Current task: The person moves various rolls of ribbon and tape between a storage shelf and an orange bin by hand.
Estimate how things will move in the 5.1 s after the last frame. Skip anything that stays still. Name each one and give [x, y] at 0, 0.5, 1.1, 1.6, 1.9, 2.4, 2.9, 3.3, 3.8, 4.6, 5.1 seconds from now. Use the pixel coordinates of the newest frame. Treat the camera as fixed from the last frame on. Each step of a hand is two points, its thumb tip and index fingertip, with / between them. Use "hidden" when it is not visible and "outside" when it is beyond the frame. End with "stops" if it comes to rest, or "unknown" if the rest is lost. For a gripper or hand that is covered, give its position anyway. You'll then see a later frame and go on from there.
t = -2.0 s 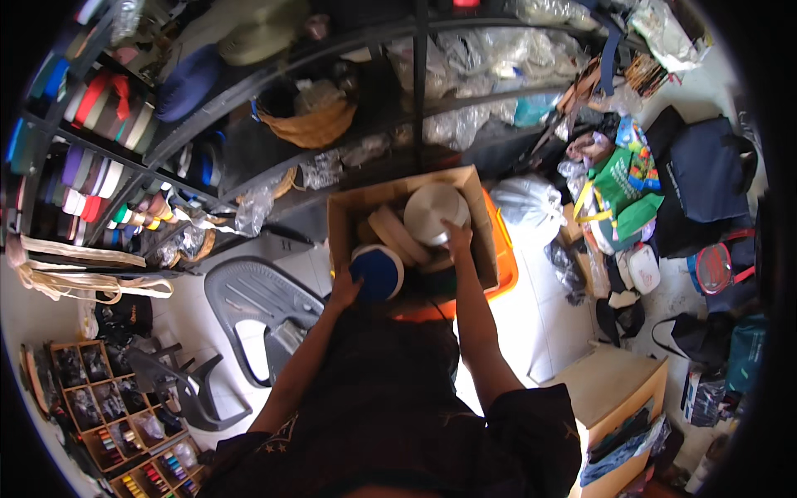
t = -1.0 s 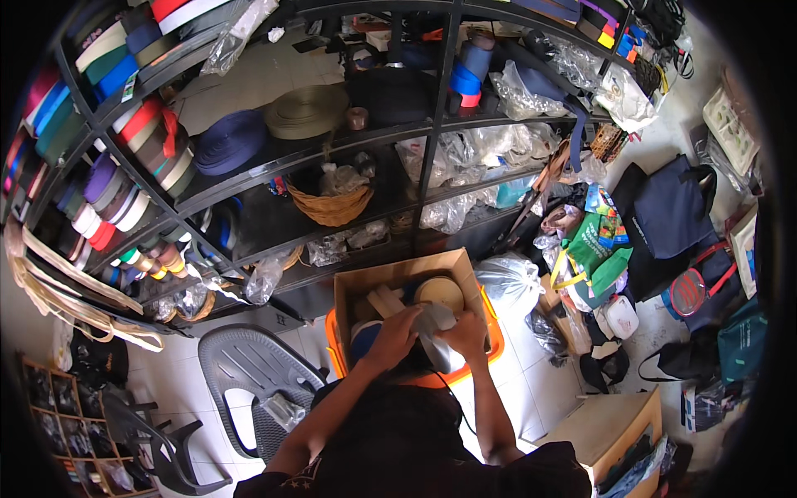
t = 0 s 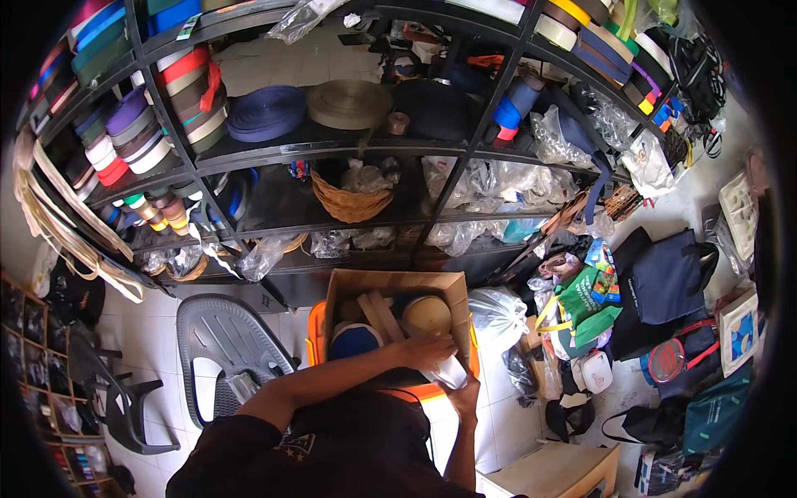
large silver-white webbing roll: [447, 370] [507, 341] [529, 292] [512, 274] [489, 277] [544, 299] [501, 305] [532, 294] [489, 294] [502, 292] [550, 242]
left hand: [436, 369]/[455, 351] [485, 349]/[501, 315] [456, 259]/[466, 242] [437, 247]/[459, 246] [437, 242]/[428, 194] [445, 264]/[459, 236] [393, 256]/[414, 215] [420, 268]/[436, 227] [389, 238]/[414, 200] [408, 234]/[430, 198] [392, 231]/[399, 176]
right hand: [437, 381]/[453, 364] [500, 355]/[526, 337] [556, 322]/[581, 310] [518, 323]/[554, 314] [518, 336]/[581, 298] [592, 381]/[593, 331] [557, 377]/[579, 324] [596, 380]/[592, 323] [533, 375]/[583, 324] [568, 364]/[576, 314] [590, 363]/[583, 283]

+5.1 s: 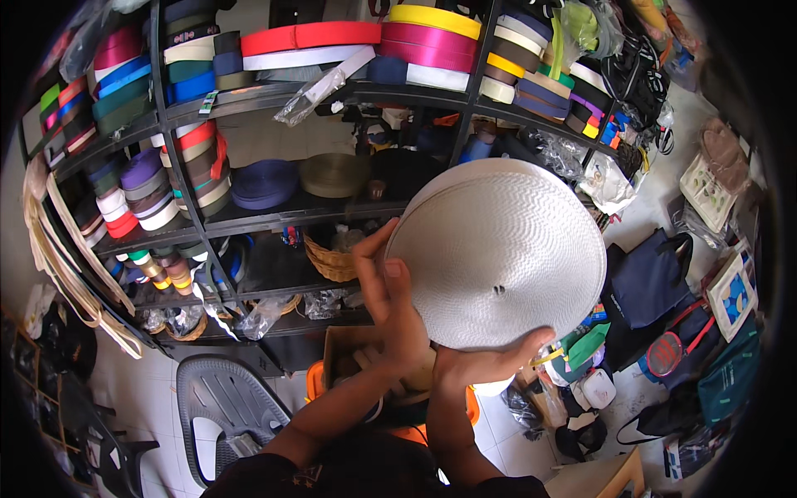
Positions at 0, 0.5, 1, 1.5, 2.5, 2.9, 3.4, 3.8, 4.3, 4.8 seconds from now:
large silver-white webbing roll: [497, 254] [459, 54] [434, 18] outside hidden hidden hidden hidden hidden hidden
large tan webbing roll: [421, 371] [421, 371] [421, 371] [421, 371] [421, 371] [421, 371] [421, 371] [420, 366] [419, 348] [430, 353]
open cardboard box: [380, 377] [380, 377] [380, 377] [380, 377] [380, 377] [380, 377] [410, 362] [395, 380] stops
left hand: [384, 257]/[384, 225] [438, 69]/[384, 43] [405, 13]/[380, 10] outside/[409, 1] [454, 176]/[449, 173] [377, 407]/[377, 407] [326, 408]/[328, 408] [299, 396]/[304, 398] [337, 390]/[338, 384] [416, 379]/[421, 351]
right hand: [554, 339]/[541, 288] [500, 72]/[522, 76] [440, 44]/[476, 23] outside/[461, 25] [477, 273]/[478, 269] [416, 410]/[423, 407] [417, 381]/[437, 380] [415, 383]/[426, 385] [413, 363]/[427, 353] [435, 376]/[433, 352]

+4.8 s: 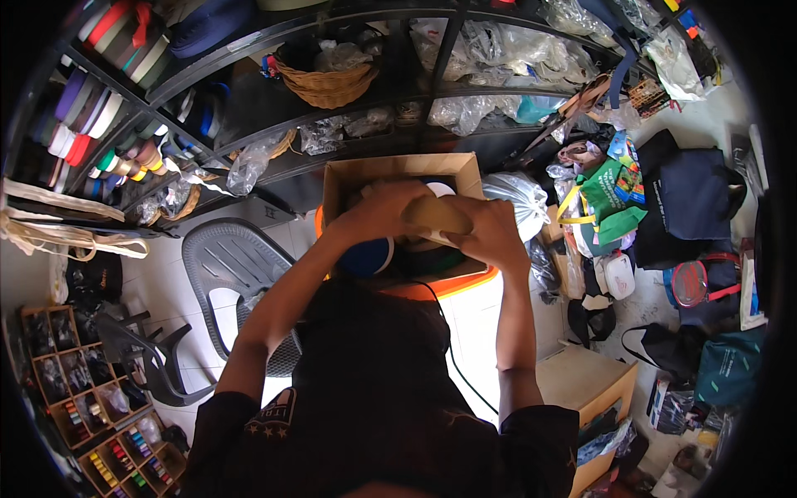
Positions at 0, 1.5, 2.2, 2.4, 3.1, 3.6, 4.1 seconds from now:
large tan webbing roll: [436, 217] [457, 151] [435, 167] [455, 167] [488, 153] [458, 86] [457, 67]
left hand: [424, 236]/[432, 198] [409, 86]/[417, 86] [406, 146]/[406, 96] [405, 148]/[408, 100] [413, 124]/[410, 95] [350, 100]/[392, 92] [356, 77]/[400, 71]
right hand: [447, 236]/[447, 203] [562, 152]/[555, 115] [533, 141]/[540, 117] [557, 143]/[554, 120] [579, 133]/[588, 106] [560, 151]/[570, 120] [568, 126]/[596, 105]

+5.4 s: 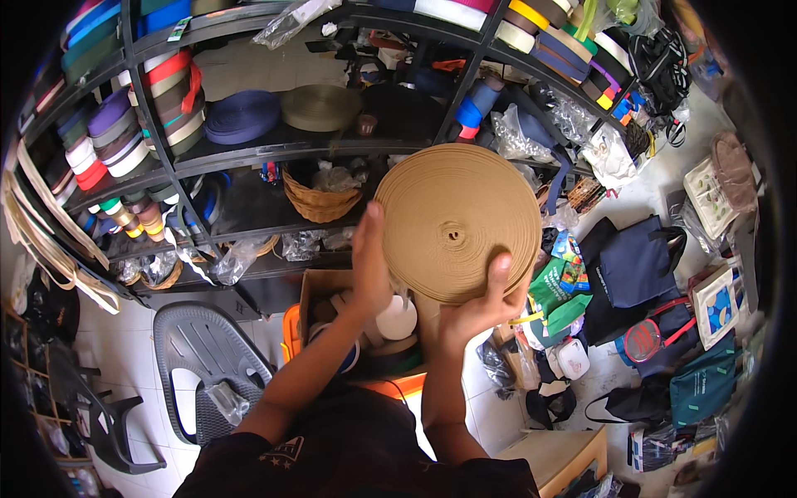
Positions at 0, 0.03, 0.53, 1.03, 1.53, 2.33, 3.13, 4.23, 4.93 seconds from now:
large tan webbing roll: [457, 223] [459, 222] [460, 180] outside outside outside outside hidden hidden
left hand: [367, 206]/[395, 200] [366, 210]/[393, 201] [391, 167]/[378, 138] outside outside outside outside [338, 367]/[334, 354] [381, 350]/[380, 351]
right hand: [503, 255]/[519, 237] [503, 259]/[518, 241] [508, 215]/[529, 208] outside outside outside outside [385, 379]/[386, 373] [393, 334]/[414, 311]

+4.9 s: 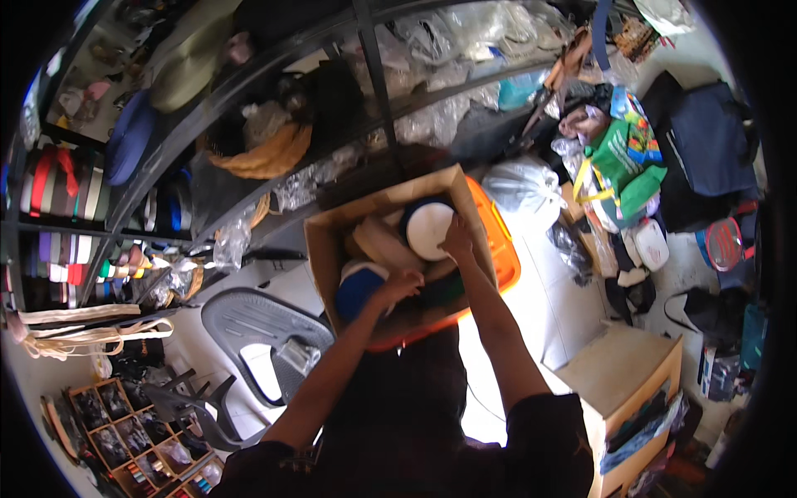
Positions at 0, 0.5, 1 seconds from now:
left hand: [421, 282]/[423, 281] [434, 253]/[427, 247] [427, 254]/[424, 244]
right hand: [438, 250]/[457, 217] [438, 239]/[444, 198] [435, 226]/[444, 205]

